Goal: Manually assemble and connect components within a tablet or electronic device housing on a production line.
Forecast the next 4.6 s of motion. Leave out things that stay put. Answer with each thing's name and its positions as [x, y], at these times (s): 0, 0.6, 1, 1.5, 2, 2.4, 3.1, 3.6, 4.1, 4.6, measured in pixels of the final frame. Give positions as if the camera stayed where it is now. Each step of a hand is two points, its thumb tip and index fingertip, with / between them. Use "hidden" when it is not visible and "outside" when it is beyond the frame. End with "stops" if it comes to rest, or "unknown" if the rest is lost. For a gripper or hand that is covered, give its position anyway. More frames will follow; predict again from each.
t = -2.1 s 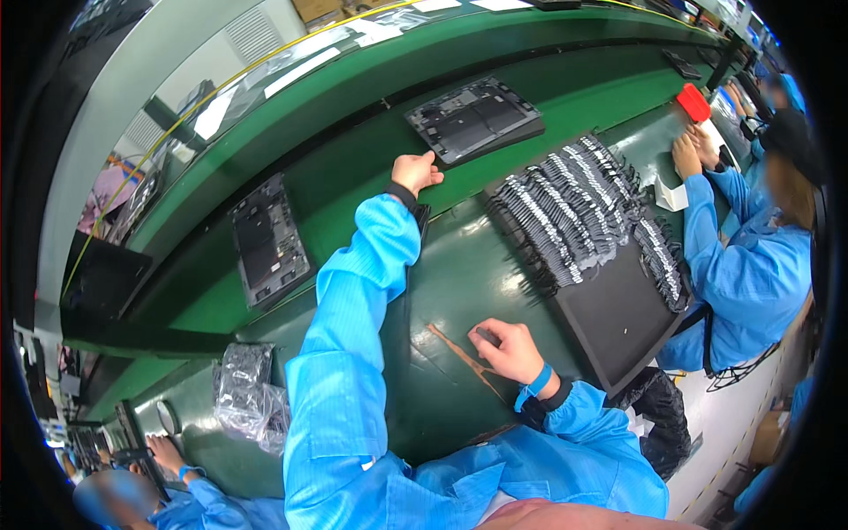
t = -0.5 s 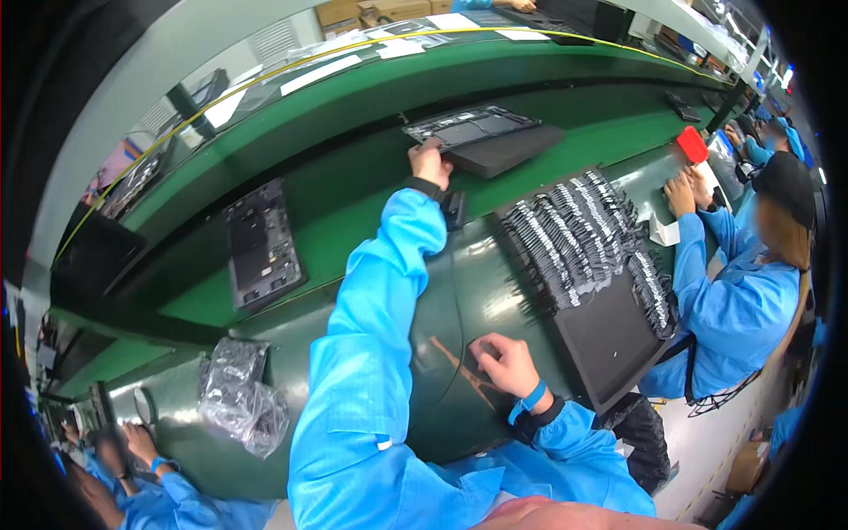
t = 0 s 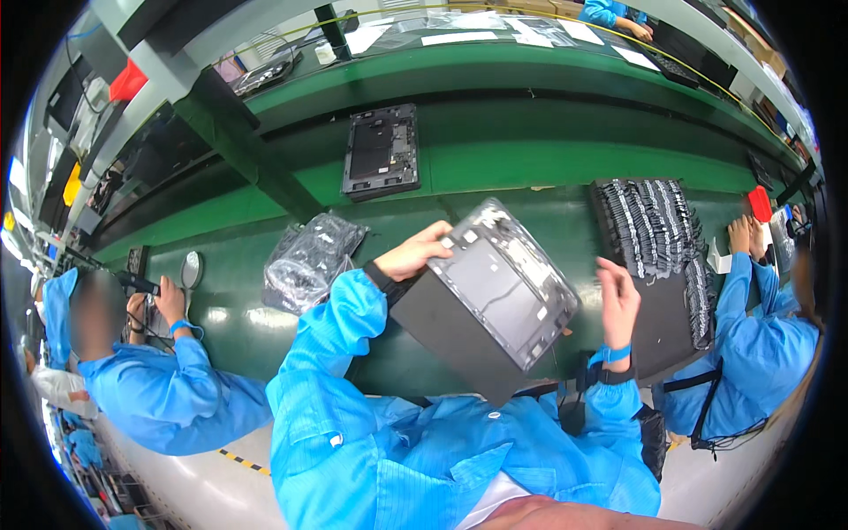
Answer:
gray tablet housing: [504, 282] [527, 313] [485, 315] stops
black tweezers: [573, 298] [589, 296] [545, 311] hidden hidden hidden hidden hidden [694, 300] [569, 306]
gray flat module with flex cable: hidden hidden hidden hidden hidden hidden hidden [669, 279] [664, 291] [533, 315]
left hand: [453, 251]/[461, 239] [430, 337]/[420, 316] [444, 315]/[432, 279] [433, 319]/[435, 310] [441, 311]/[443, 305] [445, 298]/[448, 292] [481, 281]/[489, 272] [480, 290]/[484, 281] [478, 292]/[483, 285] [530, 326]/[529, 316]
right hand: [605, 274]/[603, 261] [568, 299]/[567, 290] [534, 327]/[533, 302] [656, 284]/[666, 262] [648, 284]/[655, 276] [647, 281]/[656, 278] [652, 284]/[659, 285] [659, 280]/[668, 279] [671, 294]/[673, 295] [547, 309]/[542, 302]

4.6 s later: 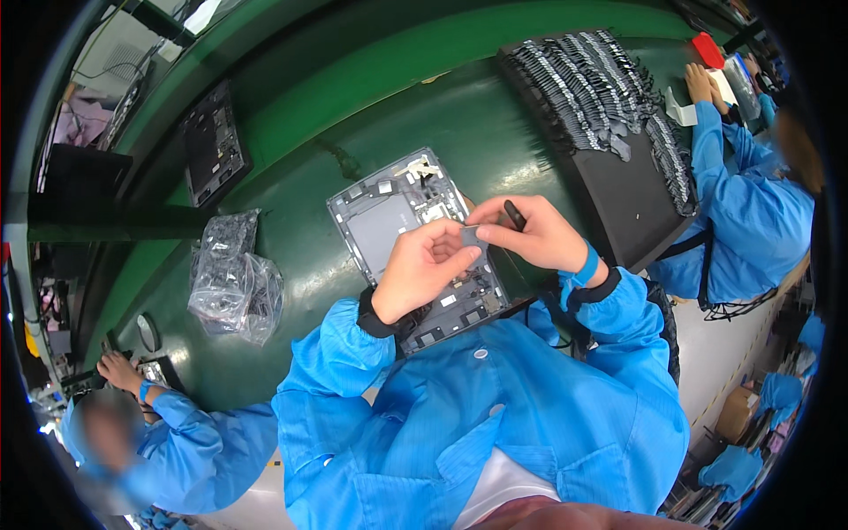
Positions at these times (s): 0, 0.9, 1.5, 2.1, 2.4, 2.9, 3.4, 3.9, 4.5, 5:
black tweezers: [514, 215] [467, 201] [452, 203] [450, 199] [441, 202] [475, 199] [448, 204] [480, 185] [473, 180] [491, 176]
gray flat module with flex cable: [472, 238] [393, 229] [396, 232] [399, 230] [400, 228] [417, 187] [406, 188] [412, 181] [436, 187] hidden
left hand: [473, 253]/[469, 240] [390, 237]/[388, 209] [395, 239]/[394, 210] [399, 239]/[399, 212] [399, 239]/[399, 211] [419, 197]/[411, 168] [408, 196]/[400, 171] [416, 190]/[406, 164] [439, 192]/[447, 177] [441, 192]/[446, 184]
right hand: [487, 228]/[478, 219] [458, 206]/[455, 196] [452, 209]/[454, 194] [454, 206]/[455, 193] [456, 205]/[456, 190] [460, 209]/[458, 197] [449, 212]/[459, 200] [456, 195]/[457, 184] [453, 193]/[460, 190] [472, 187]/[469, 201]

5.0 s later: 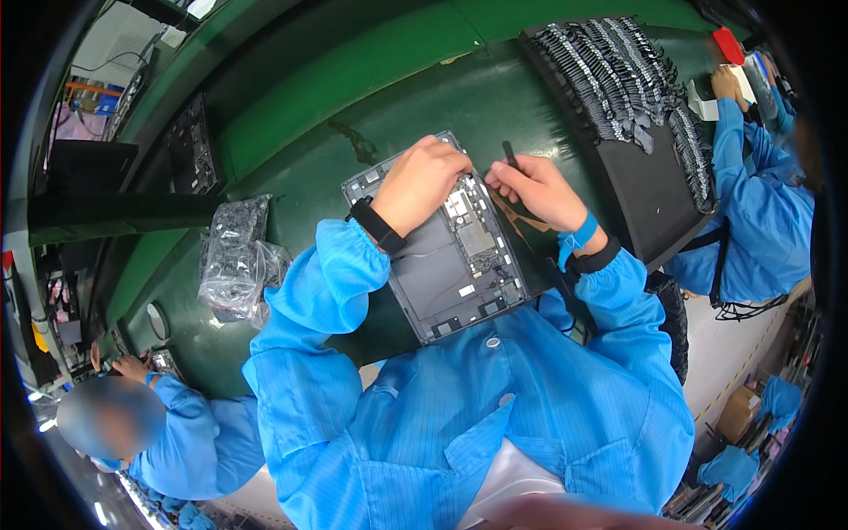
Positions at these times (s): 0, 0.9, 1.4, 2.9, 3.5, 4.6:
black tweezers: [511, 162] [510, 165] [513, 165] [512, 166] [520, 167] [482, 200]
right hand: [492, 172]/[489, 186] [501, 169]/[494, 162] [504, 167]/[498, 162] [500, 171]/[498, 166] [509, 170]/[502, 163] [501, 219]/[488, 195]

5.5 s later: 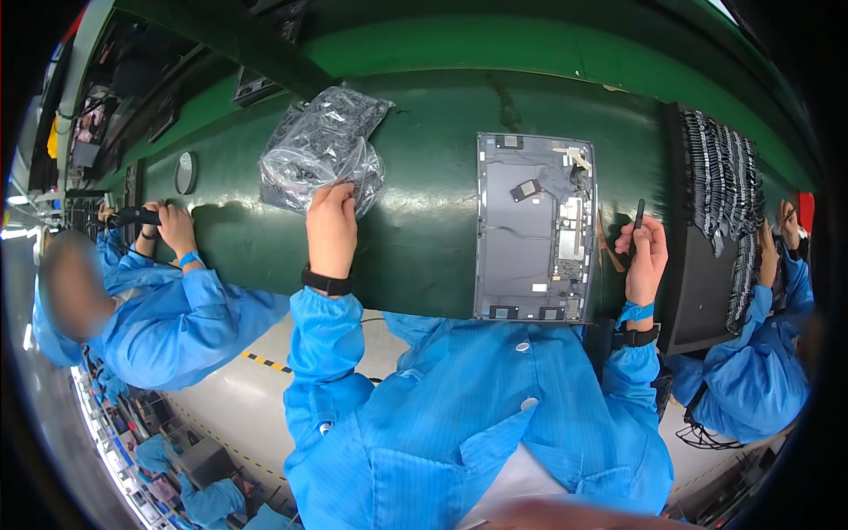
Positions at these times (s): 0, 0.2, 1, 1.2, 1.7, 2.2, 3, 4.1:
black tweezers: [637, 227] [635, 227] [574, 250] [582, 241] [596, 229] [592, 146] [631, 153] [603, 179]
thin black ribbon cable: hidden hidden [538, 260] [545, 255] [559, 249] [564, 139] [565, 170] [571, 169]
left hand: [354, 197]/[352, 190] [351, 197]/[349, 190] [530, 256]/[533, 257] [535, 249]/[541, 249] [552, 223]/[551, 216] [561, 142]/[563, 132] stops
right hand: [638, 229]/[637, 217] [636, 229]/[635, 216] [551, 255]/[550, 244] [557, 249]/[554, 243] [575, 234]/[580, 226] [586, 152]/[589, 146] [620, 155]/[623, 140] [591, 197]/[584, 178]

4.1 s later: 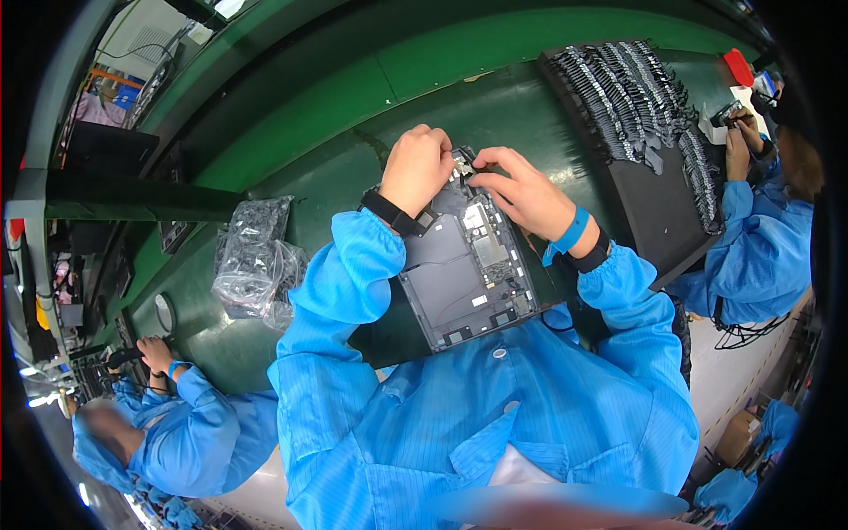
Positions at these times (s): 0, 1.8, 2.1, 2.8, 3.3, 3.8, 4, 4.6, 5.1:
black tweezers: [496, 172] [502, 182] [502, 181] [496, 191] [499, 188] [494, 190] [494, 189] [585, 181] [576, 193]
left hand: [443, 156]/[444, 151] [444, 155]/[442, 149] [444, 154]/[442, 148] [445, 156]/[443, 153] [440, 158]/[441, 151] [439, 160]/[438, 150] [440, 161]/[439, 144] [297, 268]/[295, 263] [252, 277]/[246, 279]
right hand: [493, 194]/[475, 182] [494, 186]/[479, 168] [495, 185]/[480, 166] [492, 191]/[480, 183] [494, 191]/[485, 182] [490, 189]/[482, 182] [489, 189]/[481, 182] [580, 187]/[569, 176] [574, 190]/[561, 179]

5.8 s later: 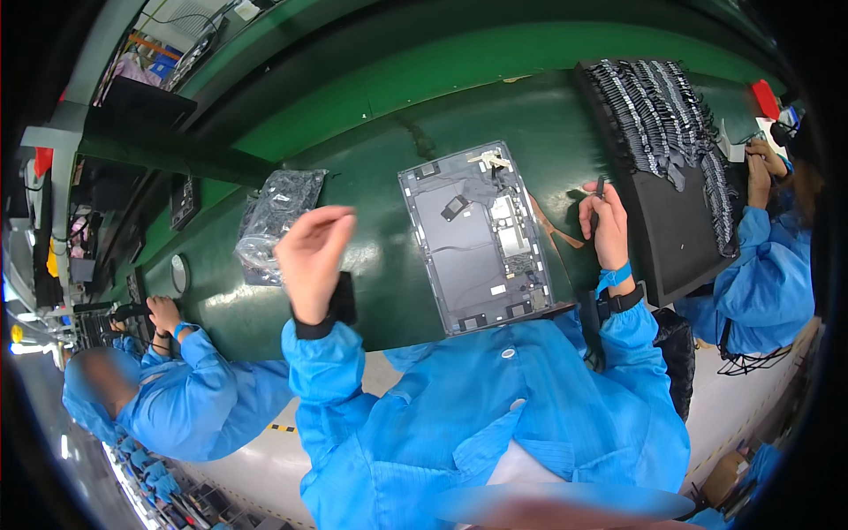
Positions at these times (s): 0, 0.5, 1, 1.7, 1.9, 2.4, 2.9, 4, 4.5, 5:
left hand: [346, 221]/[341, 209] [470, 155]/[469, 149] [494, 150]/[495, 144] [497, 151]/[497, 144] [490, 146]/[491, 141] [492, 153]/[494, 147] stops

